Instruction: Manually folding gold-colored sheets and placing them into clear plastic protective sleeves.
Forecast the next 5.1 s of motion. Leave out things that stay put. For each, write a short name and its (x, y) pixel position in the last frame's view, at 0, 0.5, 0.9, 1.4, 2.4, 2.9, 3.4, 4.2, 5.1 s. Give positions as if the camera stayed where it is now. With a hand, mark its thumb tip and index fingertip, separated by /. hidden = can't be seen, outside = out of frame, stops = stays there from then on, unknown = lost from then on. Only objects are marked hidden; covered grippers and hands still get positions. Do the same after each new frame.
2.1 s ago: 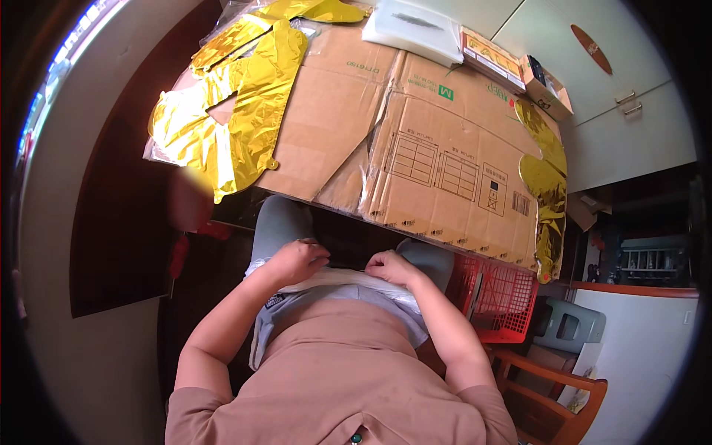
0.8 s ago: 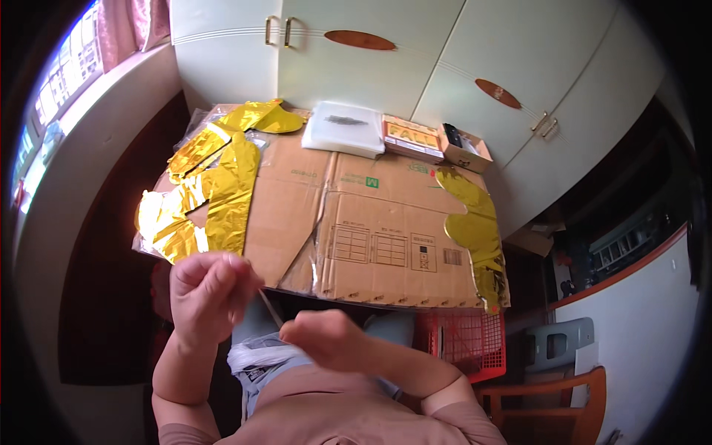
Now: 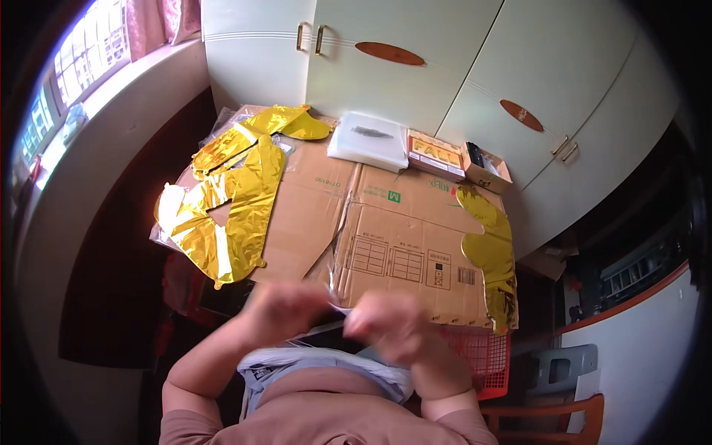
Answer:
white string: (338, 308) (316, 253) (340, 305) (353, 313) (323, 292) (329, 299) (321, 296) (316, 291) (296, 285)
left hand: (319, 299)/(332, 300) (315, 267)/(328, 266) (330, 305)/(349, 302) (343, 318)/(358, 321) (318, 291)/(327, 300) (324, 299)/(332, 307) (317, 295)/(325, 302) (313, 291)/(320, 296) (288, 286)/(299, 287)
right hand: (348, 328)/(350, 327) (334, 322)/(336, 323) (357, 277)/(363, 279) (368, 269)/(370, 271) (390, 412)/(391, 409) (381, 412)/(380, 408) (393, 394)/(405, 389) (503, 383)/(502, 384) outside

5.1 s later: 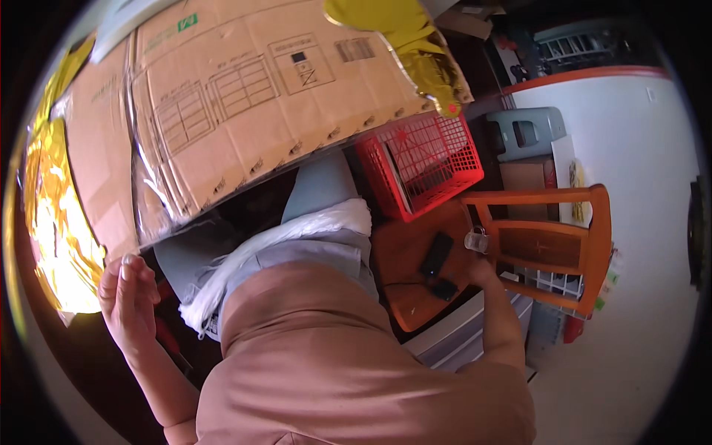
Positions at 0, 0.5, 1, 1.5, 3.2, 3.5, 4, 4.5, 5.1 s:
white string: (127, 259) (129, 277) (134, 279) (205, 276) (173, 264) (189, 256) (144, 232) (163, 232) (224, 280)
left hand: (123, 270)/(130, 258) (124, 287)/(129, 273) (128, 287)/(138, 277) (197, 284)/(214, 282) (177, 279)/(194, 257) (188, 263)/(207, 240) (133, 250)/(149, 223) (170, 254)/(183, 221) (217, 292)/(231, 286)
right hand: (465, 270)/(469, 270) (458, 276)/(461, 281) (490, 212)/(491, 217) (201, 305)/(181, 268) (169, 248)/(182, 243) (145, 219)/(154, 213) (174, 247)/(148, 221) (173, 232)/(170, 231) (229, 279)/(222, 263)

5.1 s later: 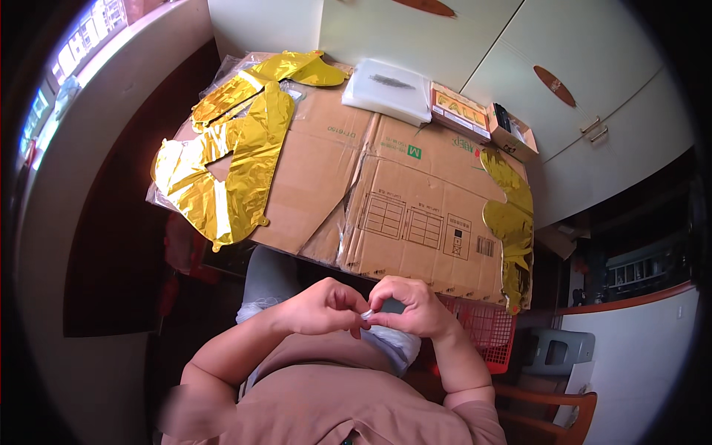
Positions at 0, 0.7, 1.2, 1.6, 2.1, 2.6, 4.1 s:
white string: (367, 317) (369, 289) (352, 149) (329, 118) (322, 117) stops
left hand: (363, 319)/(369, 323) (363, 282)/(367, 275) (328, 246)/(330, 232) (316, 284)/(323, 276) (288, 306)/(288, 301) (302, 307)/(303, 303) (307, 304)/(305, 300)
right hand: (372, 319)/(380, 309) (372, 289)/(382, 286) (357, 139)/(356, 145) (334, 102)/(339, 105) (345, 316)/(345, 312) (315, 307)/(318, 308) (313, 308)/(318, 309)

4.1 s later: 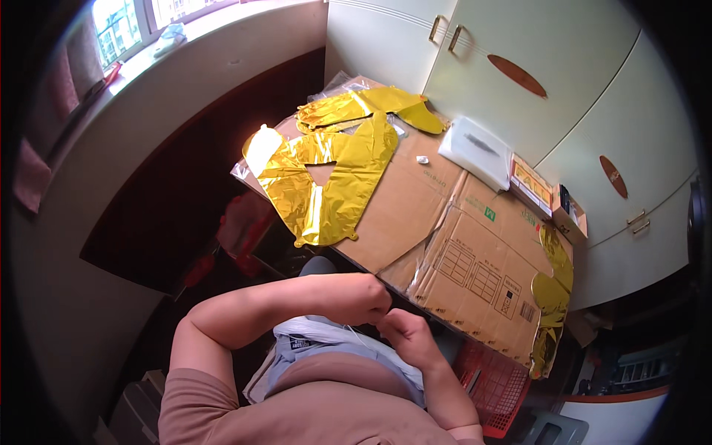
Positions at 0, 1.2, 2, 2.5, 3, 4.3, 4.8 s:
white string: (385, 316) (388, 293) (414, 305) (404, 234) (423, 264) (433, 269) (424, 247)
left hand: (378, 319)/(375, 316) (383, 287)/(390, 297) (399, 306)/(409, 311) (391, 235)/(404, 237) (409, 266)/(421, 272) (418, 273)/(425, 269) (408, 247)/(426, 247)
right hand: (378, 325)/(380, 328) (392, 312)/(384, 314) (433, 274)/(434, 278) (399, 312)/(401, 314) (415, 290)/(418, 293) (428, 291)/(429, 292) (418, 290)/(417, 295)

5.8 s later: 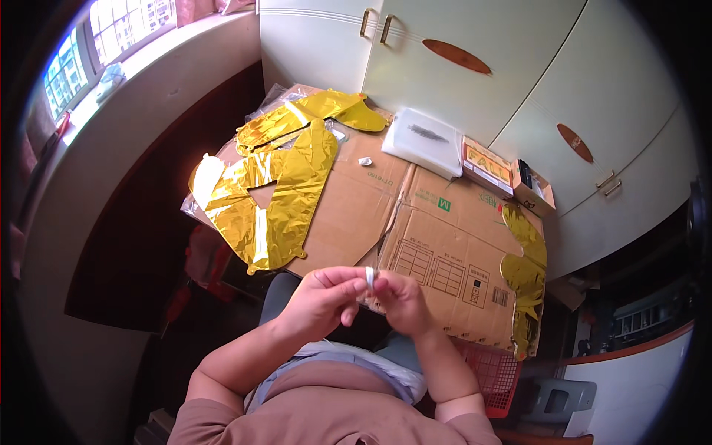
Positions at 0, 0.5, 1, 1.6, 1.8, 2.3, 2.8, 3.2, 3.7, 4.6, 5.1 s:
white string: (369, 277) (372, 281) (369, 307) (350, 266) (362, 180) (359, 170) stops
white string: hidden hidden hidden hidden hidden hidden (316, 335) (312, 336) (323, 317) (388, 344) (384, 284)
left hand: (358, 280)/(374, 273) (354, 303)/(373, 286) (362, 308)/(371, 310) (322, 233)/(335, 227) (313, 236)/(321, 227) (302, 307)/(307, 308) (296, 330)/(299, 325) (297, 323)/(297, 317) (317, 312)/(317, 310) (382, 288)/(384, 280) (375, 261)/(396, 267)
right hand: (368, 291)/(369, 291) (378, 288)/(393, 285) (375, 311)/(378, 300) (360, 269)/(366, 268) (364, 178)/(368, 184) (384, 208)/(385, 208) (329, 339)/(334, 338) (328, 341)/(329, 341) (324, 331)/(326, 318) (422, 319)/(392, 326) (385, 306)/(388, 303)

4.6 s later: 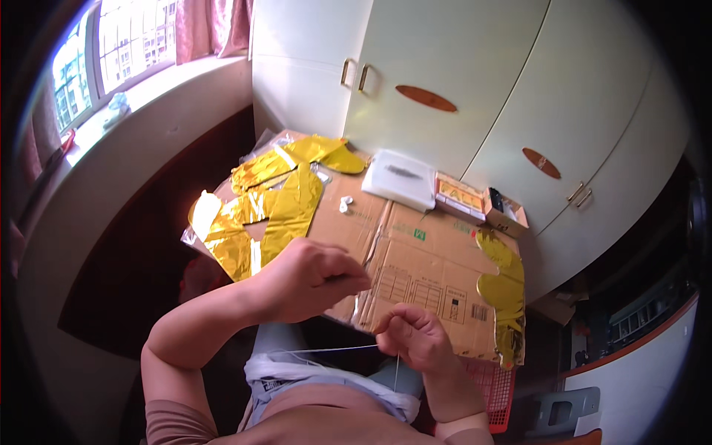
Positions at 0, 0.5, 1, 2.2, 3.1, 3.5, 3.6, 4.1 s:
white string: (370, 339) (363, 290) (334, 239) (331, 260) (373, 325) (361, 299) (361, 288) (357, 284)
left hand: (361, 289)/(363, 285) (354, 267)/(371, 272) (328, 236)/(342, 237) (328, 259)/(342, 259) (364, 324)/(375, 327) (354, 300)/(367, 297) (355, 292)/(365, 288) (350, 285)/(366, 282)
right hand: (398, 318)/(373, 328) (367, 313)/(369, 310) (354, 323)/(356, 327) (357, 329)/(356, 326) (379, 291)/(381, 298) (363, 300)/(365, 303) (358, 320)/(361, 321) (366, 304)/(367, 312)

